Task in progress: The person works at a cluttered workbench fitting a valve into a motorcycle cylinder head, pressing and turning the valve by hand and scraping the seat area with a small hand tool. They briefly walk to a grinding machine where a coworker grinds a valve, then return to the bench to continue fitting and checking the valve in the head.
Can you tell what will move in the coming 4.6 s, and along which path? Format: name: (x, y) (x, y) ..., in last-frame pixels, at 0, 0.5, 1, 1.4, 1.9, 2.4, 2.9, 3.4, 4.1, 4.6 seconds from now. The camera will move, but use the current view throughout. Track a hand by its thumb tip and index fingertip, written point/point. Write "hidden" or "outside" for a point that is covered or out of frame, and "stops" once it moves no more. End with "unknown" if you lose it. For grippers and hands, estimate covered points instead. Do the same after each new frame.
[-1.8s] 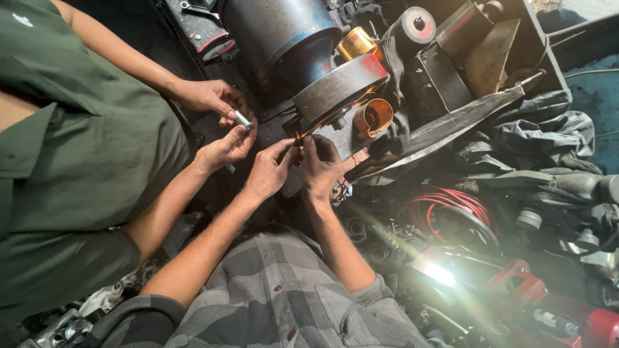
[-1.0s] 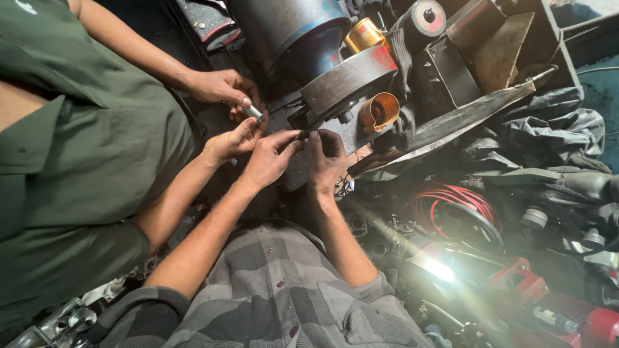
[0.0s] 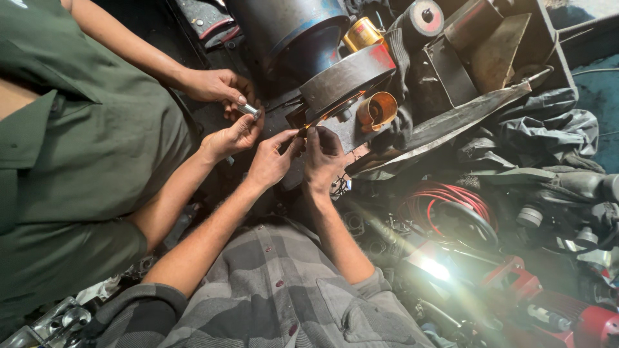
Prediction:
small cylindrical metal valve guide: (304, 132) (321, 148) (272, 217) (248, 233) hidden hidden hidden outside outside outside
left hand: (301, 142)/(305, 133) (301, 163)/(307, 143) (257, 231)/(258, 221) (109, 325)/(106, 325) outside outside outside outside outside outside
right hand: (314, 132)/(315, 129) (327, 154)/(330, 147) (274, 221)/(268, 215) (233, 240)/(236, 236) (162, 239)/(176, 238) (107, 193)/(122, 197) (12, 107)/(26, 120) outside outside outside

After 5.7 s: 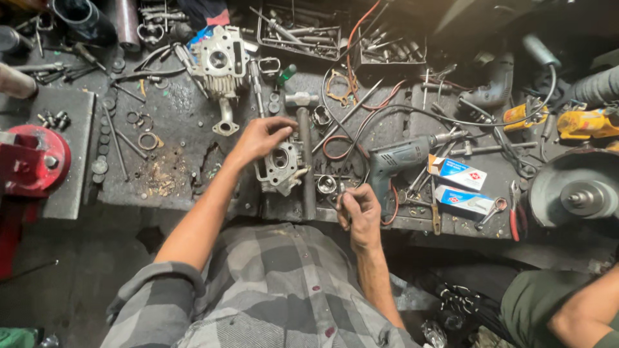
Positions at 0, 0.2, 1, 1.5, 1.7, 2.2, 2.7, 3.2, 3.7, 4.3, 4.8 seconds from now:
small aluminium finned cylinder head: (280, 165) (280, 165) (279, 185) stops
small pointed metal hand scraper: (343, 203) (337, 201) (290, 194) (290, 196) (289, 195) (289, 192) (286, 191) (286, 193) (285, 191) (287, 189) (286, 195)
left hand: (297, 127)/(302, 119) (268, 146)/(275, 131) (270, 196)/(243, 162) (280, 190)/(259, 162) (281, 193)/(258, 162) (283, 189)/(262, 166) (282, 188)/(257, 169) (281, 194)/(257, 171) (282, 192)/(255, 171) (286, 187)/(255, 170) (277, 195)/(244, 169)
right hand: (347, 196)/(349, 198) (340, 188)/(342, 189) (287, 200)/(289, 186) (279, 202)/(287, 189) (280, 200)/(287, 190) (281, 196)/(288, 187) (277, 195)/(287, 188) (276, 200)/(286, 191) (276, 196)/(287, 188) (278, 192)/(288, 187) (279, 202)/(289, 191)

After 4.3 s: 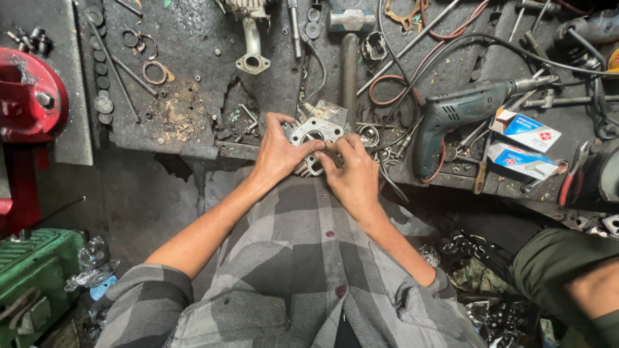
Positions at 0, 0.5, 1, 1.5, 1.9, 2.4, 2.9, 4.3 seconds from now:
left hand: (323, 143)/(287, 117) (314, 154)/(273, 115) (318, 154)/(283, 116) (316, 149)/(288, 117) (318, 147)/(290, 119) (318, 150)/(291, 121) (317, 153)/(291, 120) (318, 148)/(289, 120)

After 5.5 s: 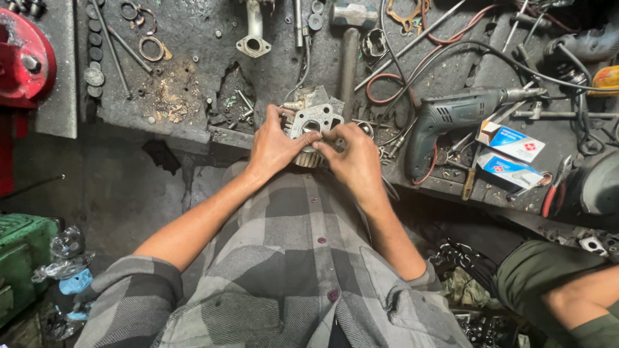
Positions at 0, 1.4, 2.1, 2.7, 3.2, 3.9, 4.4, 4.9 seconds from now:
small pointed metal hand scraper: (329, 140) (335, 143) (336, 141) (337, 142) (340, 144) (339, 153) (350, 140) (331, 135)
left hand: (318, 136)/(286, 114) (324, 135)/(308, 85) (331, 135)/(310, 81) (332, 137)/(310, 84) (330, 137)/(308, 86) (298, 160)/(261, 102) (302, 169)/(301, 92) (321, 145)/(293, 79)
right hand: (316, 147)/(331, 138) (324, 149)/(335, 139) (323, 145)/(332, 137) (326, 145)/(337, 139) (327, 143)/(340, 139) (325, 152)/(335, 139) (335, 133)/(346, 123) (325, 141)/(327, 129)

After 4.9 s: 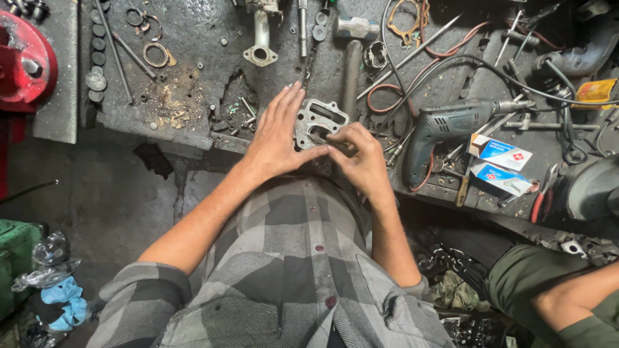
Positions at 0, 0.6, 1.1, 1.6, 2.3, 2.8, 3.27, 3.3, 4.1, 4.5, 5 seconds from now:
small aluminium finned cylinder head: (317, 130) (318, 132) (317, 129) (317, 127) (316, 128) (319, 126) (301, 128) (301, 128) (268, 108) (274, 104) (273, 99)
small pointed metal hand scraper: (336, 143) (336, 146) (334, 142) (335, 143) (334, 140) (336, 144) (374, 133) (367, 132) (336, 136) (303, 117) (306, 106)
left hand: (325, 153)/(299, 89) (325, 143)/(304, 88) (324, 137)/(304, 93) (322, 140)/(307, 91) (323, 136)/(306, 92) (327, 137)/(314, 90) (285, 118)/(272, 94) (287, 116)/(276, 94) (278, 97)/(269, 91) (279, 88)/(270, 67) (281, 86)/(279, 62)
right hand: (329, 149)/(332, 138) (326, 150)/(334, 142) (323, 144)/(329, 137) (325, 149)/(332, 140) (322, 143)/(331, 136) (325, 146)/(334, 140) (363, 141)/(375, 119) (360, 143)/(372, 119) (330, 143)/(336, 129) (299, 120)/(308, 114) (303, 108)/(311, 105)

